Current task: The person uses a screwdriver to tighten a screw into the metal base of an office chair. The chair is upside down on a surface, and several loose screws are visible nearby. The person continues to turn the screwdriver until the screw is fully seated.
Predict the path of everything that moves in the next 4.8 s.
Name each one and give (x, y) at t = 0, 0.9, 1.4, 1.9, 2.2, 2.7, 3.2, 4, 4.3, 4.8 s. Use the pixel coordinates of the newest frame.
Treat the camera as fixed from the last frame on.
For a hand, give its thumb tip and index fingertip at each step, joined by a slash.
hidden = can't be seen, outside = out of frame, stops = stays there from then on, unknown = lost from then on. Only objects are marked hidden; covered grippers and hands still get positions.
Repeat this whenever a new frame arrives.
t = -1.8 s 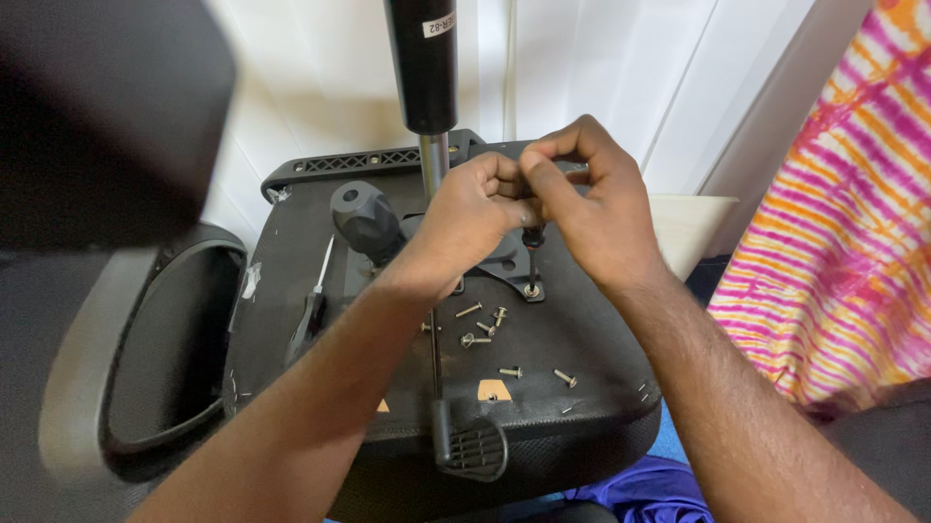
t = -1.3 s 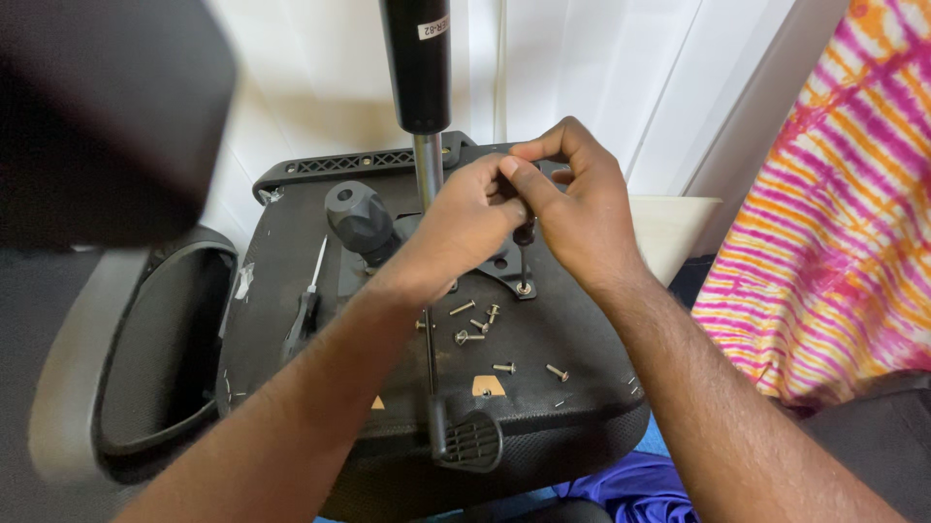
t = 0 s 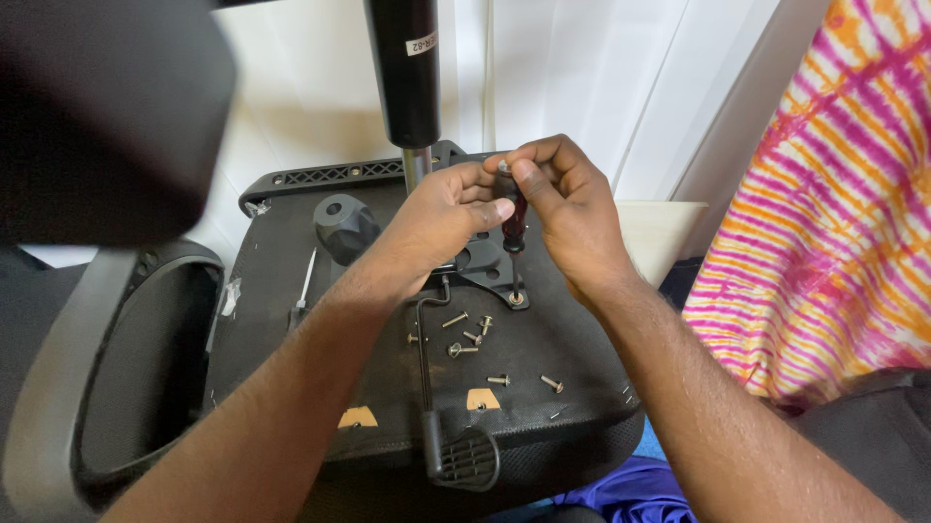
left hand: (509, 204)/(517, 189) (516, 195)/(528, 182) (522, 209)/(520, 186) (524, 206)/(529, 167) (518, 202)/(526, 180) (519, 204)/(500, 181) (516, 201)/(529, 185) (535, 207)/(510, 182) (527, 201)/(540, 164) (532, 207)/(512, 181)
right hand: (518, 161)/(510, 162) (509, 164)/(512, 161) (502, 173)/(514, 166) (500, 171)/(515, 170) (522, 163)/(514, 164) (496, 175)/(520, 166) (527, 161)/(518, 164) (498, 174)/(518, 170) (530, 166)/(524, 163) (507, 176)/(528, 167)

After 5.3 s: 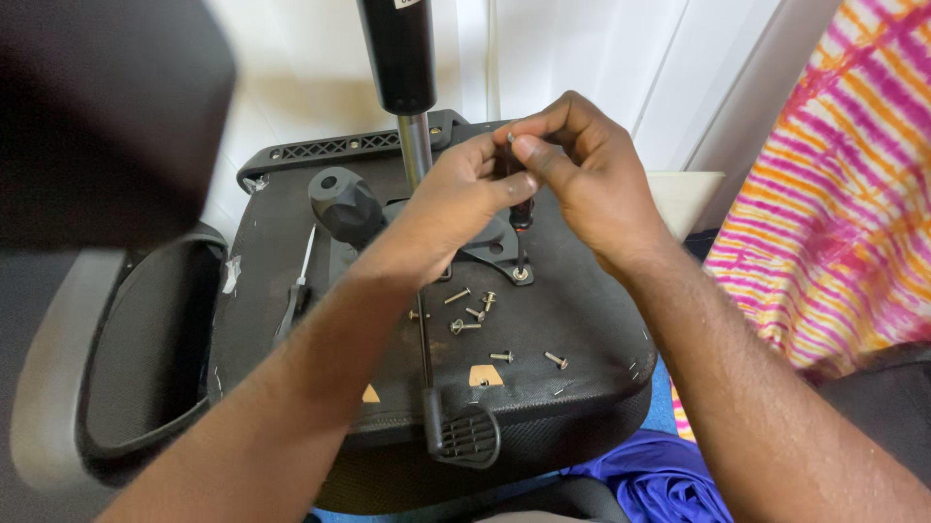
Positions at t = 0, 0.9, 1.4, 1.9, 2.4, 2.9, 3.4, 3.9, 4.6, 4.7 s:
left hand: (535, 178)/(543, 146) (535, 177)/(501, 157) (533, 182)/(539, 169) (543, 183)/(506, 164) (528, 177)/(542, 140) (542, 186)/(498, 163) (519, 174)/(533, 140) (543, 183)/(510, 159) (530, 186)/(542, 159) (527, 186)/(540, 167)
right hand: (522, 141)/(517, 139) (502, 144)/(527, 137) (537, 131)/(527, 134) (497, 146)/(532, 139) (533, 131)/(524, 135) (496, 152)/(524, 142) (530, 134)/(525, 132) (516, 147)/(521, 139) (522, 140)/(513, 138) (528, 139)/(517, 139)

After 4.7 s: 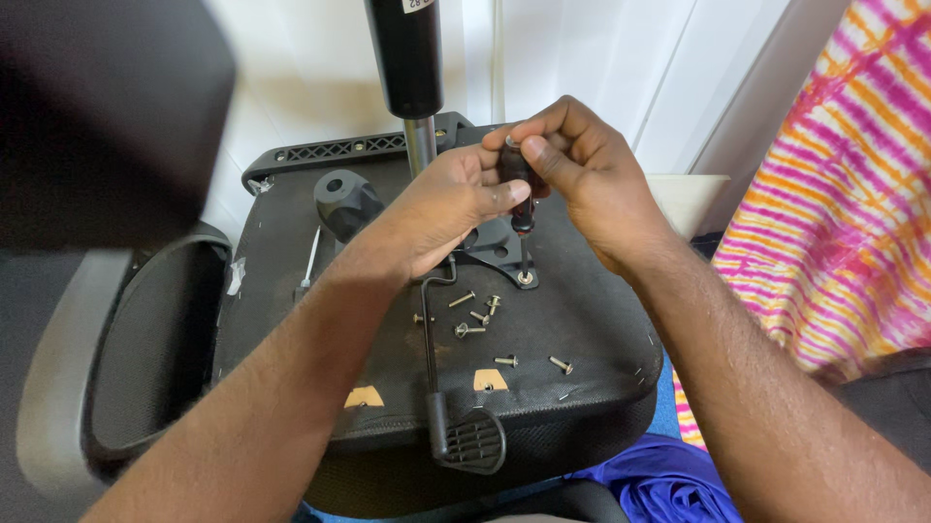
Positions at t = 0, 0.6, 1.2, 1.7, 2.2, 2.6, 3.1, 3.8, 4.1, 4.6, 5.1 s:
left hand: (530, 187)/(543, 168) (549, 183)/(513, 155) (535, 189)/(541, 165) (549, 186)/(518, 152) (524, 173)/(540, 153) (540, 184)/(521, 164) (549, 182)/(529, 162) (546, 185)/(522, 163) (528, 178)/(497, 157) (523, 171)/(540, 137) (542, 185)/(548, 165)
right hand: (531, 140)/(520, 141) (499, 151)/(528, 144) (544, 136)/(537, 138) (496, 150)/(531, 143) (541, 124)/(527, 136) (527, 142)/(530, 144) (530, 130)/(537, 131) (523, 151)/(530, 143) (496, 141)/(517, 139) (535, 129)/(523, 127) (514, 147)/(531, 138)

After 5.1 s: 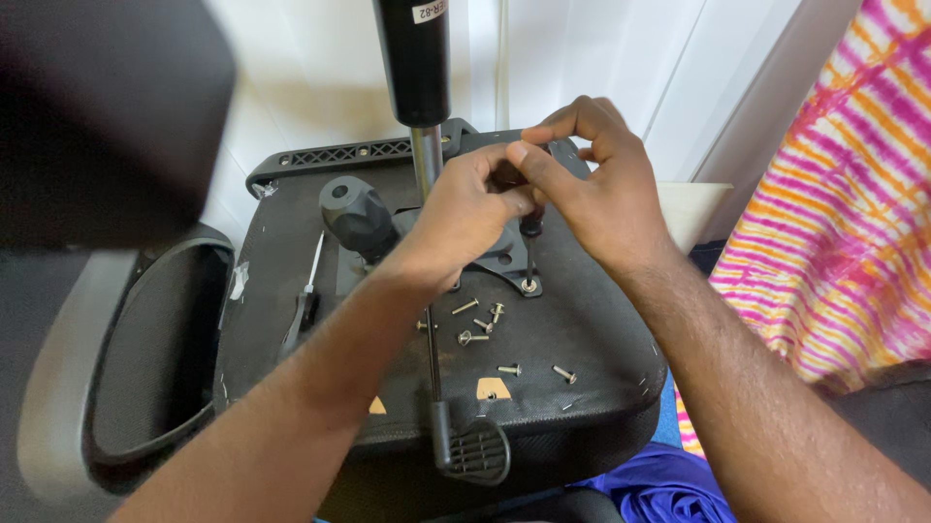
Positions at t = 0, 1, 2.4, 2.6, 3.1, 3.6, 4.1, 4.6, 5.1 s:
left hand: (548, 193)/(554, 173) (535, 189)/(552, 182) (544, 194)/(550, 180) (557, 183)/(532, 167) (549, 177)/(522, 143) (535, 186)/(531, 135) (534, 180)/(520, 164) (537, 182)/(554, 176) (552, 201)/(545, 167)
right hand: (521, 155)/(539, 146) (543, 151)/(534, 155) (551, 138)/(537, 140) (529, 151)/(537, 147) (543, 142)/(543, 142) (547, 137)/(534, 143) (520, 146)/(544, 147) (540, 143)/(536, 143) (518, 159)/(544, 154)

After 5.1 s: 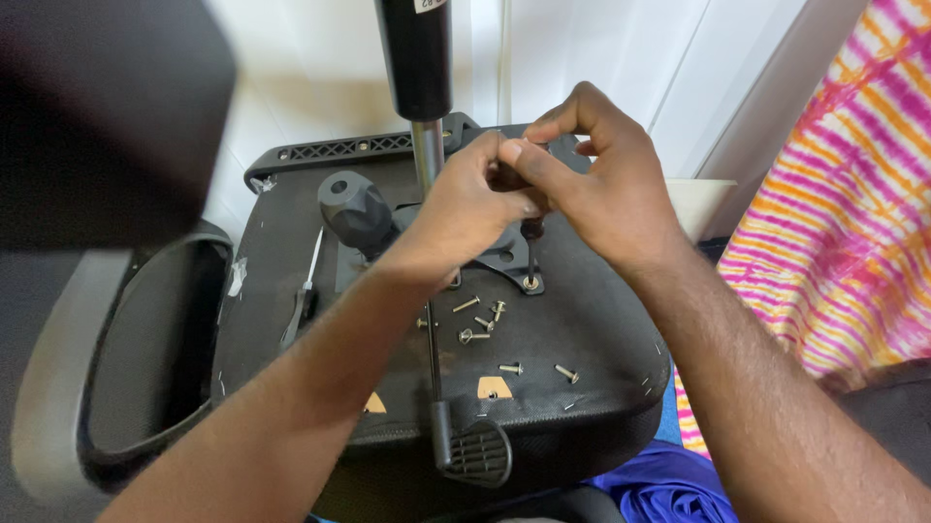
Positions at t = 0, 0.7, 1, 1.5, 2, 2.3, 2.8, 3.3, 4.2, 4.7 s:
left hand: (551, 195)/(544, 160) (538, 179)/(549, 164) (544, 191)/(530, 162) (544, 179)/(557, 165) (535, 186)/(514, 158) (531, 179)/(541, 151) (544, 184)/(521, 169) (536, 184)/(546, 150) (530, 180)/(533, 158) (532, 184)/(528, 167)
right hand: (516, 152)/(543, 147) (545, 129)/(531, 133) (521, 152)/(540, 139) (542, 135)/(538, 136) (507, 150)/(529, 145) (535, 136)/(532, 136) (528, 139)/(532, 136) (525, 147)/(519, 143) (526, 153)/(527, 143) (523, 153)/(528, 143)

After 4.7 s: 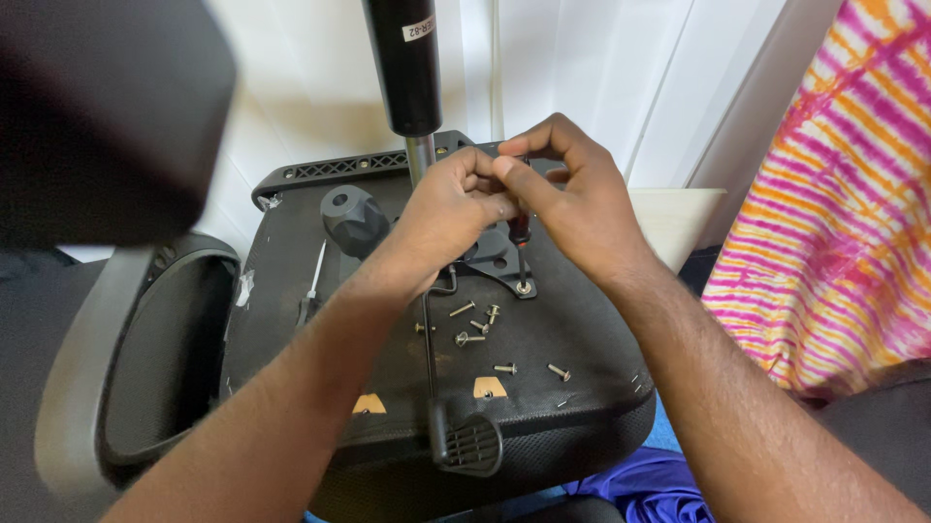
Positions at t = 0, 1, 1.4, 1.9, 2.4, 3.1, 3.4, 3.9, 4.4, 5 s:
left hand: (519, 197)/(515, 180) (534, 205)/(531, 188) (533, 196)/(516, 169) (526, 199)/(527, 182) (528, 199)/(538, 178) (533, 201)/(517, 165) (523, 195)/(536, 174) (524, 201)/(503, 171) (517, 183)/(527, 157) (517, 186)/(503, 167)
right hand: (508, 168)/(514, 159) (529, 158)/(518, 158) (510, 164)/(520, 157) (532, 155)/(521, 155) (508, 168)/(505, 162) (501, 157)/(520, 151) (528, 147)/(513, 155) (491, 164)/(512, 156) (523, 142)/(520, 149) (501, 170)/(528, 161)

